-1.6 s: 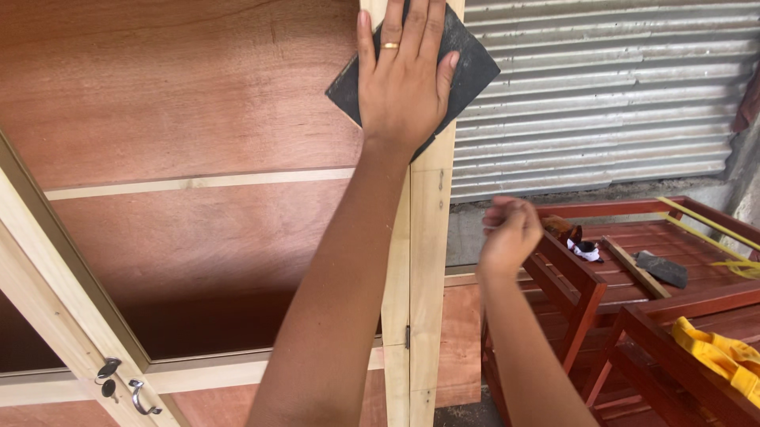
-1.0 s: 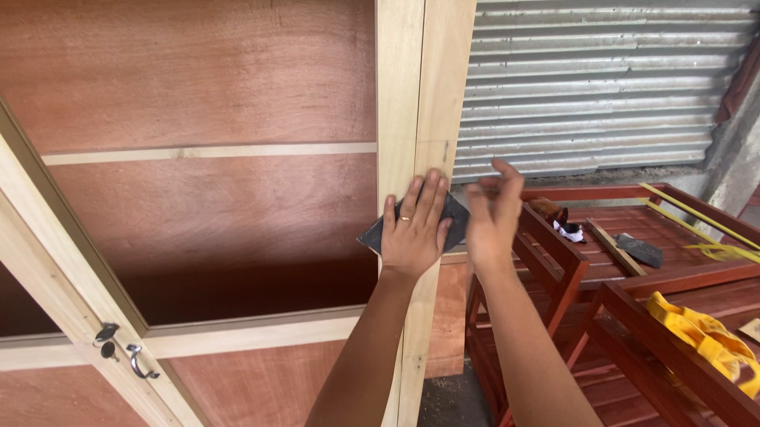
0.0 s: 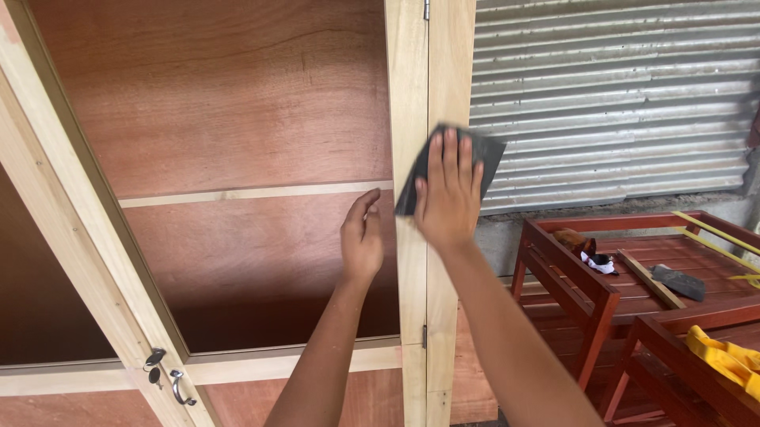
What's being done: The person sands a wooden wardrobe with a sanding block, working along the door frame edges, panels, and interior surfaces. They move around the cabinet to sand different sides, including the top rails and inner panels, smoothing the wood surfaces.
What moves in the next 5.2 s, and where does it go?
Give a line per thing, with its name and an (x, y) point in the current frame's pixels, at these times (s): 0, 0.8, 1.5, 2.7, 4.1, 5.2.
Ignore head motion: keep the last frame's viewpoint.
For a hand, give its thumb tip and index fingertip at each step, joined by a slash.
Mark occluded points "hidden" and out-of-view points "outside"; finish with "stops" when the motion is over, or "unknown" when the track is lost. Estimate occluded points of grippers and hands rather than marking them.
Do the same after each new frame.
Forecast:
folded dark gray sandpaper sheet: (450, 176) (446, 188) (449, 224) (465, 201) (452, 202) (481, 184)
left hand: (372, 208)/(375, 189) (392, 177)/(409, 197) (394, 193)/(403, 210) (398, 190)/(406, 204) (418, 191)/(409, 199) (429, 194)/(412, 199)
right hand: (423, 180)/(441, 137) (413, 190)/(443, 150) (423, 219)/(463, 182) (466, 204)/(506, 151) (458, 203)/(476, 198) (437, 186)/(466, 147)

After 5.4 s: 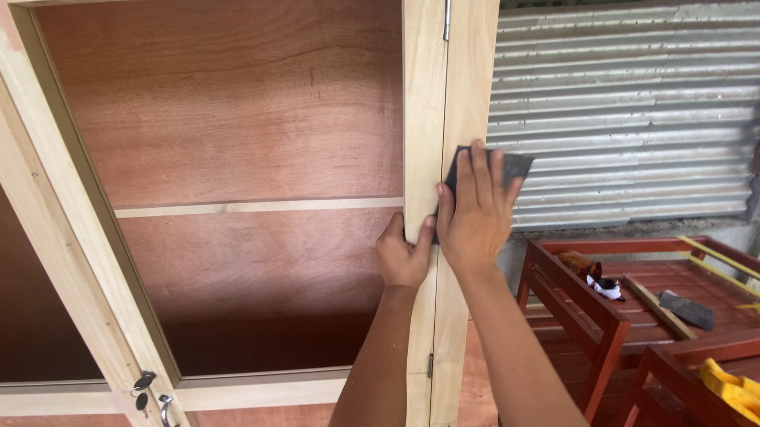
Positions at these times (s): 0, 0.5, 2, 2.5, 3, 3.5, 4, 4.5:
folded dark gray sandpaper sheet: (481, 196) (467, 291) (465, 267) (465, 260) (481, 116) (460, 271) (474, 272) (388, 250)
left hand: (429, 216)/(418, 223) (411, 212)/(416, 230) (408, 213)/(415, 232) (411, 213)/(417, 231) (411, 212)/(418, 233) (409, 219)/(395, 210) (437, 270)/(438, 259) (383, 248)/(386, 256)
right hand: (444, 188)/(462, 154) (442, 283)/(448, 256) (450, 257)/(458, 222) (455, 253)/(468, 221) (454, 107)/(470, 62) (450, 269)/(461, 237) (469, 261)/(491, 226) (414, 233)/(414, 201)

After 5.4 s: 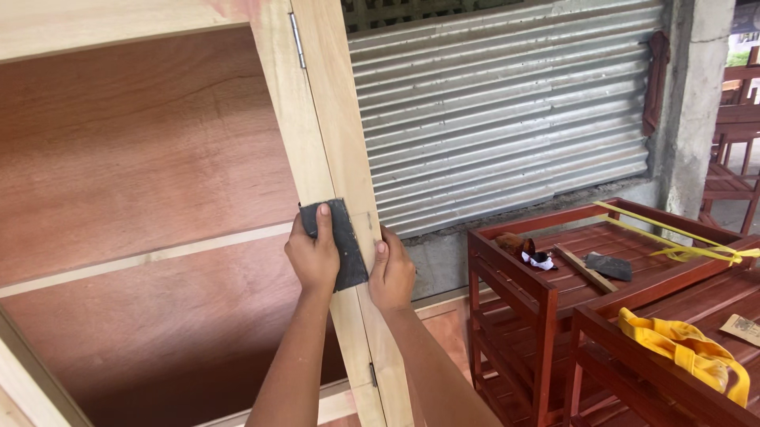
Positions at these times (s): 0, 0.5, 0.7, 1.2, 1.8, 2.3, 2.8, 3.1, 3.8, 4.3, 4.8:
folded dark gray sandpaper sheet: (334, 244) (341, 244) (343, 243) (331, 240) (325, 239) (331, 261) (330, 280) (324, 250) (328, 259) (346, 336) (327, 277)
left hand: (324, 205)/(322, 214) (332, 207)/(328, 215) (334, 205)/(331, 215) (318, 203)/(318, 218) (314, 201)/(317, 217) (321, 228)/(318, 229) (309, 245)/(302, 238) (302, 223)/(303, 220) (306, 233)/(306, 233) (351, 333)/(323, 324) (347, 285)/(293, 270)

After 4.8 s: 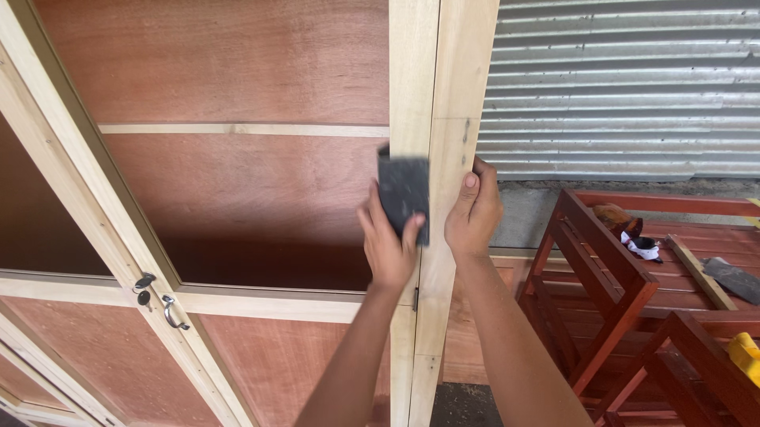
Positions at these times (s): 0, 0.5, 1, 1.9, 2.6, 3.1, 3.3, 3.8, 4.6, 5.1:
folded dark gray sandpaper sheet: (404, 197) (402, 224) (399, 227) (392, 152) (405, 131) (400, 175) (398, 225) (402, 50) (401, 180) (399, 229)
left hand: (424, 212)/(370, 180) (424, 233)/(371, 199) (421, 246)/(387, 210) (414, 175)/(406, 137) (418, 147)/(378, 113) (405, 187)/(381, 157) (401, 232)/(385, 209) (407, 65)/(381, 48) (408, 178)/(394, 180) (406, 226)/(393, 225)

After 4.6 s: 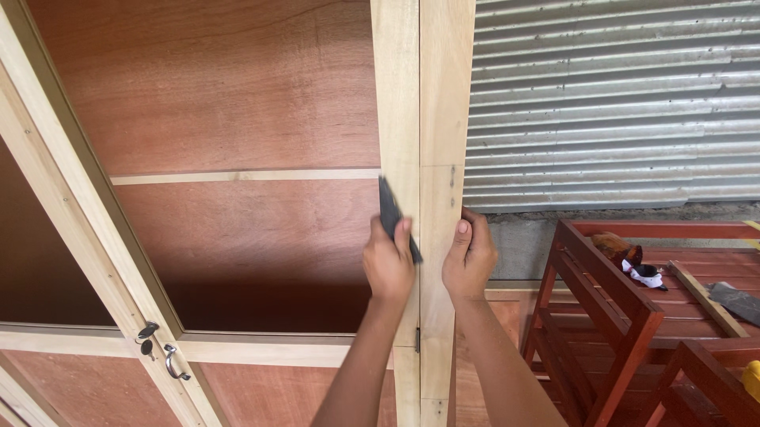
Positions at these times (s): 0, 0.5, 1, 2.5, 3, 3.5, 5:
folded dark gray sandpaper sheet: (399, 221) (400, 268) (399, 251) (398, 305) (392, 65) (391, 139) (394, 229)
left hand: (406, 219)/(392, 220) (407, 265)/(394, 264) (407, 250)/(376, 231) (397, 280)/(397, 284) (393, 11)/(384, 48) (389, 102)/(389, 122) (393, 200)/(392, 213)
right hand: (464, 219)/(459, 211) (463, 219)/(457, 211) (462, 219)/(457, 211) (466, 228)/(456, 222) (455, 225)/(455, 220) (451, 229)/(457, 226) (457, 239)/(458, 229)

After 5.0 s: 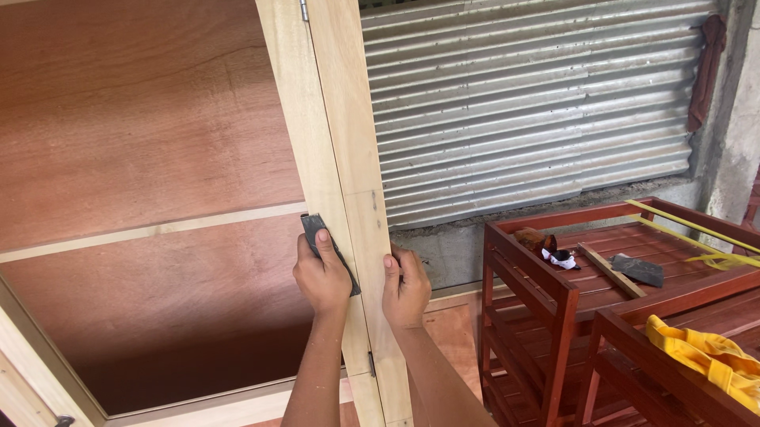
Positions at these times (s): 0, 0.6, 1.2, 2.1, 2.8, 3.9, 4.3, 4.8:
folded dark gray sandpaper sheet: (329, 255) (329, 254) (282, 264) (430, 375) (475, 384) (404, 295) (384, 258) (391, 229)
left hand: (322, 227)/(325, 239) (321, 227)/(326, 240) (262, 249)/(271, 242) (399, 371)/(428, 351) (468, 385)/(476, 367) (350, 212)/(339, 211) (352, 215)/(345, 213) (335, 217)/(344, 213)
right hand: (389, 254)/(389, 245) (389, 257)/(387, 249) (438, 277)/(425, 275) (439, 383)/(436, 351) (485, 379)/(491, 356) (374, 300)/(436, 231) (360, 251)/(422, 207) (373, 211)/(426, 170)

